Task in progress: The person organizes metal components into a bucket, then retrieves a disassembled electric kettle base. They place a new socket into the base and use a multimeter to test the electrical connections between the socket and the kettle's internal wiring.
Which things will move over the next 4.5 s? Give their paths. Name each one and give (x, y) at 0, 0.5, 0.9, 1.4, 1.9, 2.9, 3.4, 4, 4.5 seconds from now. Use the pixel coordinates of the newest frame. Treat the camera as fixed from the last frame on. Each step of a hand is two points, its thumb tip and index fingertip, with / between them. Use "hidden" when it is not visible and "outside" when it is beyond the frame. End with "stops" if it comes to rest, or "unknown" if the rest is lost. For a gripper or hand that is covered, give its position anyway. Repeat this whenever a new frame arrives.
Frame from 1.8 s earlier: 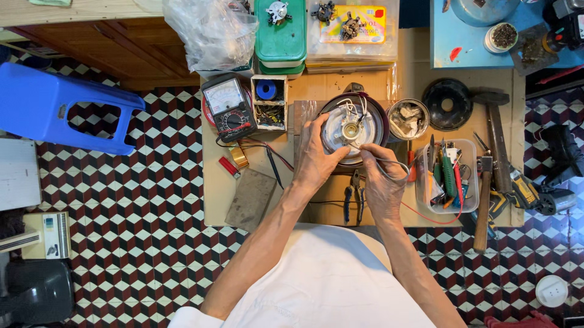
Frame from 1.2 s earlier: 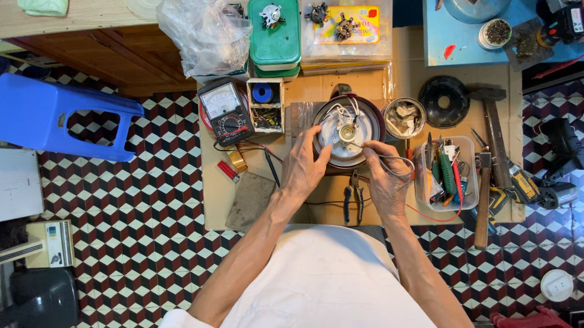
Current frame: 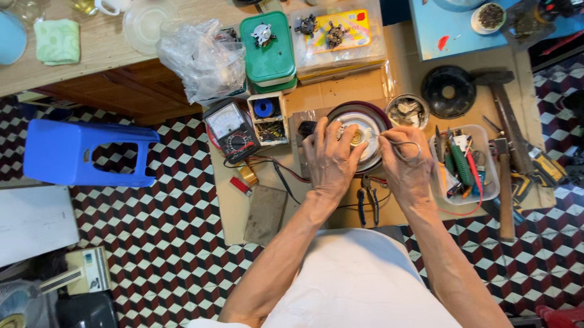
looped white wire with metal tip: (409, 143) (418, 151) (423, 153) (426, 148) (426, 144) (419, 140) (418, 139) stops

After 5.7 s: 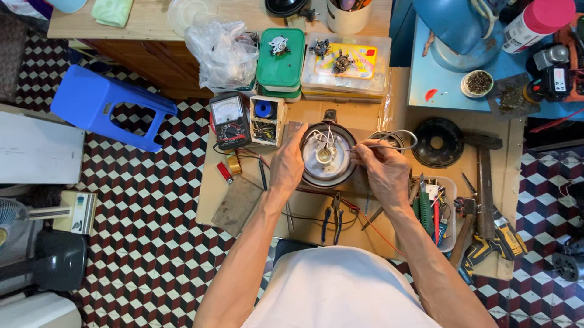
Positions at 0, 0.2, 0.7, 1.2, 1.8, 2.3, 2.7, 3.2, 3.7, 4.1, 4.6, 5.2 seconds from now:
looped white wire with metal tip: (401, 132) (387, 132) (375, 155) (388, 155) (389, 152) (393, 149) (392, 149) (395, 148) (397, 147) (394, 147) (395, 144) (397, 149)
left hand: (299, 142)/(301, 121) (315, 146)/(304, 127) (331, 160)/(321, 139) (337, 158)/(325, 138) (341, 155)/(323, 137) (337, 155)/(322, 137) stops
right hand: (361, 146)/(357, 144) (354, 142)/(352, 140) (350, 153)/(352, 148) (353, 154)/(352, 150) (354, 154)/(354, 151) stops

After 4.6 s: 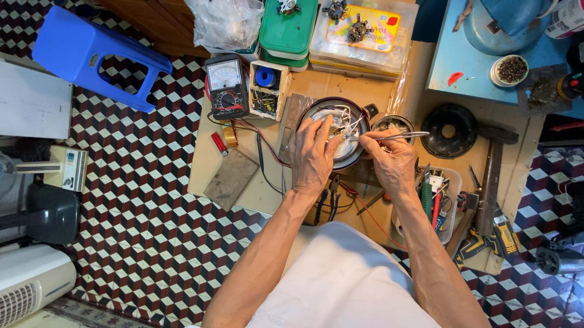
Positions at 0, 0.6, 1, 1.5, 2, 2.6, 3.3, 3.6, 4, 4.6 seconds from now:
upturned electric kettle with exposed base: (334, 133) (335, 133) (326, 128) (322, 132) (308, 137) (318, 126) (318, 129) (319, 129) (321, 131) (320, 133)
looped white wire with metal tip: (411, 134) (412, 140) (435, 119) (455, 117) (450, 148) (390, 137) (371, 139) (386, 137) (363, 176) (382, 155)
left hand: (341, 141)/(329, 118) (342, 141)/(331, 118) (333, 141)/(325, 114) (307, 152)/(281, 130) (280, 119)/(288, 101) (319, 131)/(309, 109) (321, 143)/(312, 118) (321, 141)/(314, 119) (322, 142)/(319, 119) (325, 145)/(315, 126)
right hand: (365, 138)/(363, 137) (368, 140)/(365, 137) (375, 128)/(372, 125) (416, 110)/(412, 103) (405, 139)/(401, 132) (348, 139)/(349, 135) (342, 135)/(344, 130) (345, 140)/(347, 138) (336, 158)/(337, 150) (345, 149)/(346, 145)

